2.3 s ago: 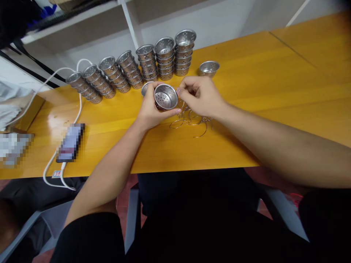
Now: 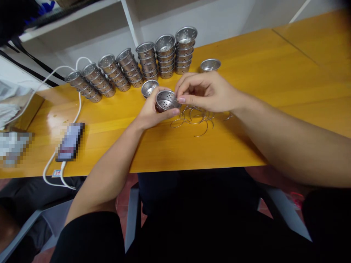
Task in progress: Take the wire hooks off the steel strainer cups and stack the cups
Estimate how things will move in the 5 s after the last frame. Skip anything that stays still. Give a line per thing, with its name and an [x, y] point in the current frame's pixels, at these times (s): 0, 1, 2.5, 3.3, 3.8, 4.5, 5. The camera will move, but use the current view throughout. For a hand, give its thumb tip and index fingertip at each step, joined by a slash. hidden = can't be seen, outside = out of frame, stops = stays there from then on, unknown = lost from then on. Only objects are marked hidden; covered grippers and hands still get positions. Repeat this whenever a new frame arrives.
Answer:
perforated steel strainer cup: [166, 102] [168, 104] [168, 103] [165, 100] [165, 100] [163, 98] [162, 95]
curved wire hook: [174, 98] [171, 106] [171, 105] [170, 102] [169, 101] [165, 99] hidden
left hand: [177, 116]/[172, 91] [180, 118]/[171, 95] [180, 116]/[172, 96] [178, 112]/[170, 94] [177, 109]/[171, 93] [174, 109]/[167, 89] [169, 109]/[162, 82]
right hand: [177, 113]/[178, 103] [172, 119]/[178, 108] [171, 119]/[178, 109] [169, 111]/[175, 105] [172, 106]/[175, 101] [174, 105]/[172, 105] [171, 105]/[166, 95]

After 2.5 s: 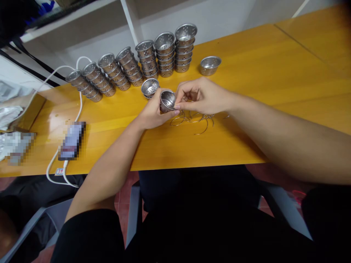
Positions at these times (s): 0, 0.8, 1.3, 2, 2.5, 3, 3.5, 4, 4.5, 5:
perforated steel strainer cup: [168, 102] [164, 99] [164, 98] [162, 96] [161, 93] [140, 79] [148, 82] [147, 83] [142, 82] [142, 82]
perforated steel strainer cup: [210, 66] [210, 66] [210, 66] [210, 66] [210, 66] [210, 66] [210, 66] [211, 60] [212, 57] [169, 94]
curved wire hook: [171, 104] [169, 100] [169, 99] [165, 97] hidden hidden hidden hidden hidden hidden
left hand: [180, 115]/[172, 95] [178, 110]/[170, 92] [177, 108]/[171, 92] [174, 108]/[167, 87] [169, 108]/[162, 81] [148, 89]/[137, 73] [154, 92]/[144, 74] [156, 95]/[142, 74] [152, 86]/[141, 64] [176, 107]/[168, 81]
right hand: [170, 118]/[178, 107] [169, 109]/[175, 103] [172, 104]/[174, 99] [174, 104]/[172, 103] [171, 104]/[166, 93] [180, 82]/[179, 74] [177, 86]/[176, 80] [186, 76]/[186, 70] [204, 66]/[211, 67] [175, 109]/[176, 101]

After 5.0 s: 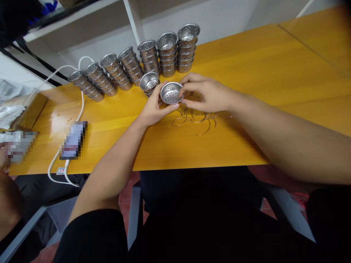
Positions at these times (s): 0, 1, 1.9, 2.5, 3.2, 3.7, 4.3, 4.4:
perforated steel strainer cup: [172, 94] [164, 98] [162, 94] [161, 95] [165, 95] [171, 97] stops
curved wire hook: hidden hidden [191, 98] [191, 89] [181, 83] [175, 88] [174, 93] [174, 94]
left hand: [177, 107]/[170, 81] [175, 107]/[164, 91] [173, 109]/[163, 84] [174, 106]/[163, 85] [177, 104]/[168, 83] [184, 110]/[172, 86] [183, 106]/[174, 91] [181, 104]/[174, 93]
right hand: [177, 109]/[178, 101] [196, 101]/[197, 93] [199, 97]/[196, 101] [193, 98]/[195, 90] [175, 83]/[177, 82] [168, 90]/[171, 91] [168, 86]/[169, 91] [171, 94]/[174, 96]

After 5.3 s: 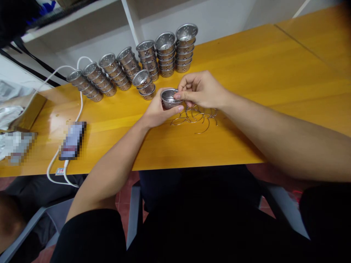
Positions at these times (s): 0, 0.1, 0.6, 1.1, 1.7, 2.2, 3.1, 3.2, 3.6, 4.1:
perforated steel strainer cup: [171, 99] [170, 98] [170, 99] [170, 99] [165, 96] [167, 96] [173, 85] [174, 84] [174, 87] [165, 89]
left hand: [182, 110]/[174, 92] [182, 111]/[174, 92] [180, 110]/[173, 91] [180, 111]/[174, 91] [178, 105]/[170, 84] [177, 109]/[168, 84] [154, 88]/[140, 79] [155, 89]/[140, 80] [155, 90]/[140, 79] [154, 91]/[138, 81]
right hand: [169, 102]/[180, 95] [169, 102]/[179, 96] [168, 103]/[179, 96] [170, 104]/[179, 97] [174, 101]/[170, 97] [171, 108]/[170, 101] [172, 95]/[174, 90] [173, 93]/[175, 89] [174, 93]/[176, 86] [172, 99]/[169, 90]

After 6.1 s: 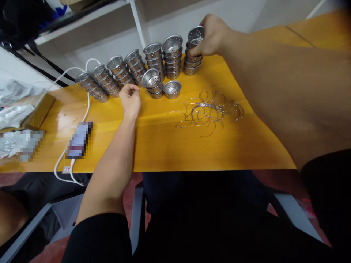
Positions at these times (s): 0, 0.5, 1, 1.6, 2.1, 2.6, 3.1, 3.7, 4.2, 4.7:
perforated steel strainer cup: hidden hidden hidden [165, 91] [162, 92] [164, 93] [164, 92] [164, 94] [171, 99] [173, 99]
perforated steel strainer cup: [196, 35] [195, 35] [207, 47] [222, 61] [230, 69] stops
curved wire hook: hidden hidden hidden hidden hidden [197, 102] [197, 96] [195, 77] [179, 90] [180, 92]

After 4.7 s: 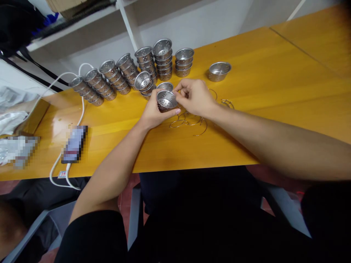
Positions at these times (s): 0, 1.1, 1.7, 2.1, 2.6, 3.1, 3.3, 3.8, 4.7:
perforated steel strainer cup: [167, 101] [167, 101] [165, 101] [166, 102] [166, 102] [165, 100] [164, 99] [163, 99] [172, 78]
curved wire hook: [173, 94] [172, 94] [168, 94] [168, 100] [167, 102] [166, 98] hidden hidden hidden
left hand: [179, 114]/[167, 88] [179, 112]/[165, 91] [177, 108]/[165, 93] [177, 112]/[167, 93] [177, 111]/[167, 92] [179, 109]/[168, 90] [176, 107]/[166, 88] [176, 108]/[166, 88] [174, 105]/[163, 98]
right hand: [169, 95]/[171, 97] [167, 98]/[174, 97] [163, 96]/[168, 95] [170, 106]/[175, 98] [164, 108]/[175, 100] [164, 101]/[170, 95] [167, 101]/[171, 94] [169, 111]/[166, 106] [173, 88]/[178, 83]

